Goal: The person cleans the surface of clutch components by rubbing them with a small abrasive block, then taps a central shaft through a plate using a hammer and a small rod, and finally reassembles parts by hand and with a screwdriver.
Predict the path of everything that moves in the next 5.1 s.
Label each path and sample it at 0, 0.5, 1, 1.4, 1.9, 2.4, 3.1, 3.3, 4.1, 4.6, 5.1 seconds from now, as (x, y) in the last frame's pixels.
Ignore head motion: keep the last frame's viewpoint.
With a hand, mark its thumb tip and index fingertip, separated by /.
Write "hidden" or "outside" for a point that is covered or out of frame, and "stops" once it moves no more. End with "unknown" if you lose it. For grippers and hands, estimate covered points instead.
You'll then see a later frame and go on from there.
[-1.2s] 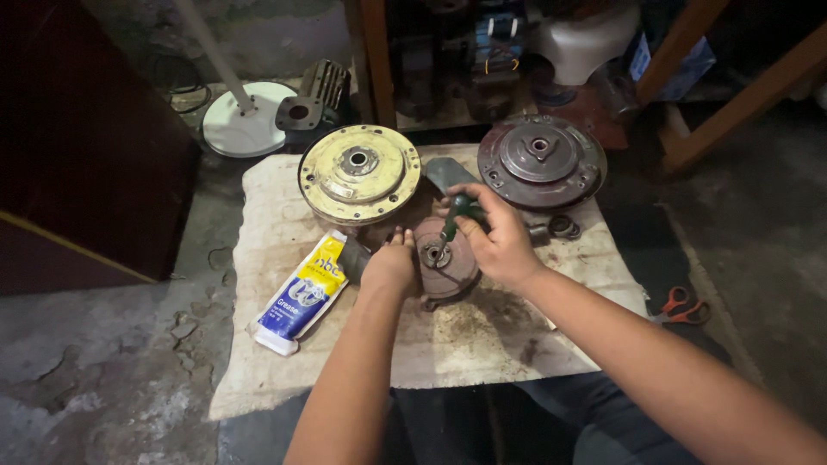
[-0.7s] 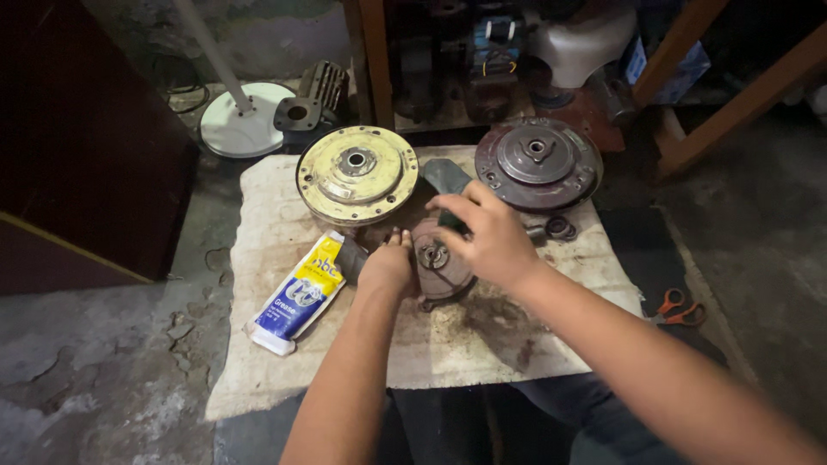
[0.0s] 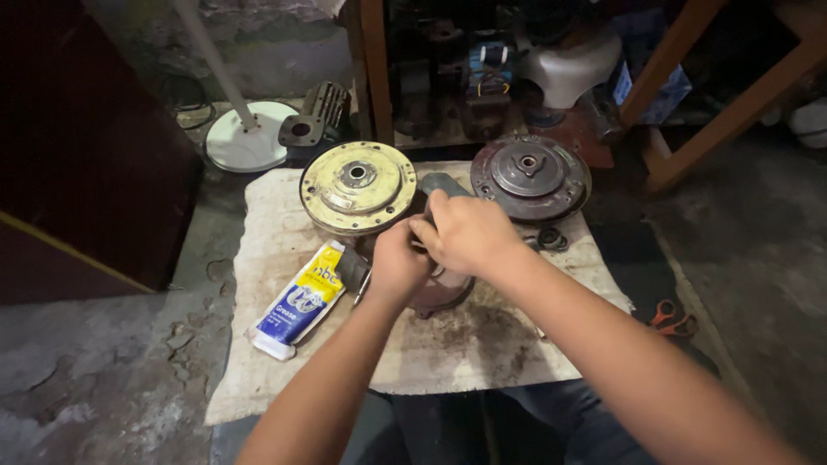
green-handled screwdriver: hidden hidden hidden hidden hidden hidden hidden hidden (422, 232) (465, 219) (464, 218)
small reddish-brown round plate: (439, 282) (439, 282) (448, 283) (445, 284) (442, 274) (435, 280) (446, 254) (447, 255) (434, 269) stops
left hand: (433, 235)/(432, 215) (438, 257)/(438, 240) (431, 274)/(420, 269) (432, 274)/(422, 269) (427, 288)/(410, 253) (417, 273)/(411, 255) (411, 259)/(411, 249) (408, 263)/(408, 254) (410, 277)/(409, 261) (424, 291)/(407, 259) (425, 286)/(409, 255)
right hand: (415, 226)/(444, 210) (417, 223)/(440, 205) (425, 248)/(403, 226) (412, 243)/(415, 207) (420, 237)/(411, 204) (419, 226)/(426, 203) (379, 203)/(386, 228) (392, 194)/(395, 218) (426, 199)/(424, 222) (498, 167)/(480, 179) (493, 171)/(476, 182)

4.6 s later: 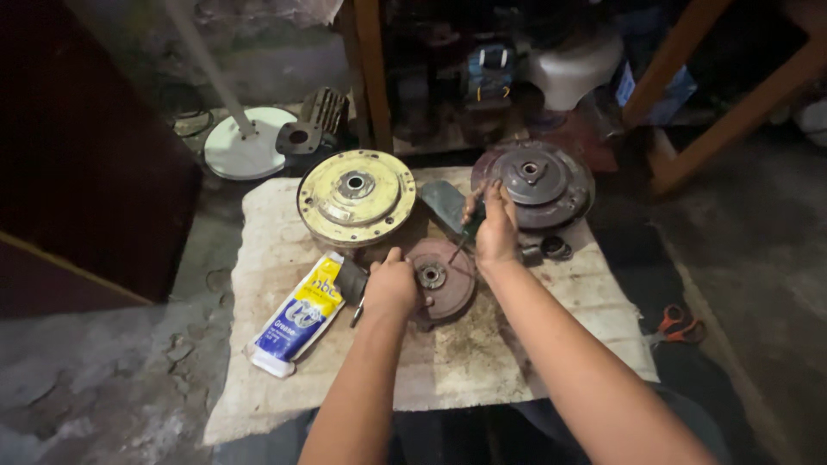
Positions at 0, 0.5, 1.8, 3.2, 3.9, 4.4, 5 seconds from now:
green-handled screwdriver: (467, 234) (466, 234) (441, 235) (452, 232) (448, 237) (445, 241) hidden
left hand: (425, 307)/(408, 274) (426, 301)/(410, 269) (426, 308)/(409, 274) (420, 280)/(411, 267) (428, 305)/(411, 271) (422, 302)/(405, 269) (427, 310)/(411, 278)
right hand: (500, 181)/(481, 193) (494, 185)/(477, 196) (428, 231)/(426, 200) (457, 240)/(452, 208) (440, 230)/(442, 227) (443, 210)/(427, 194) (427, 195)/(424, 223)

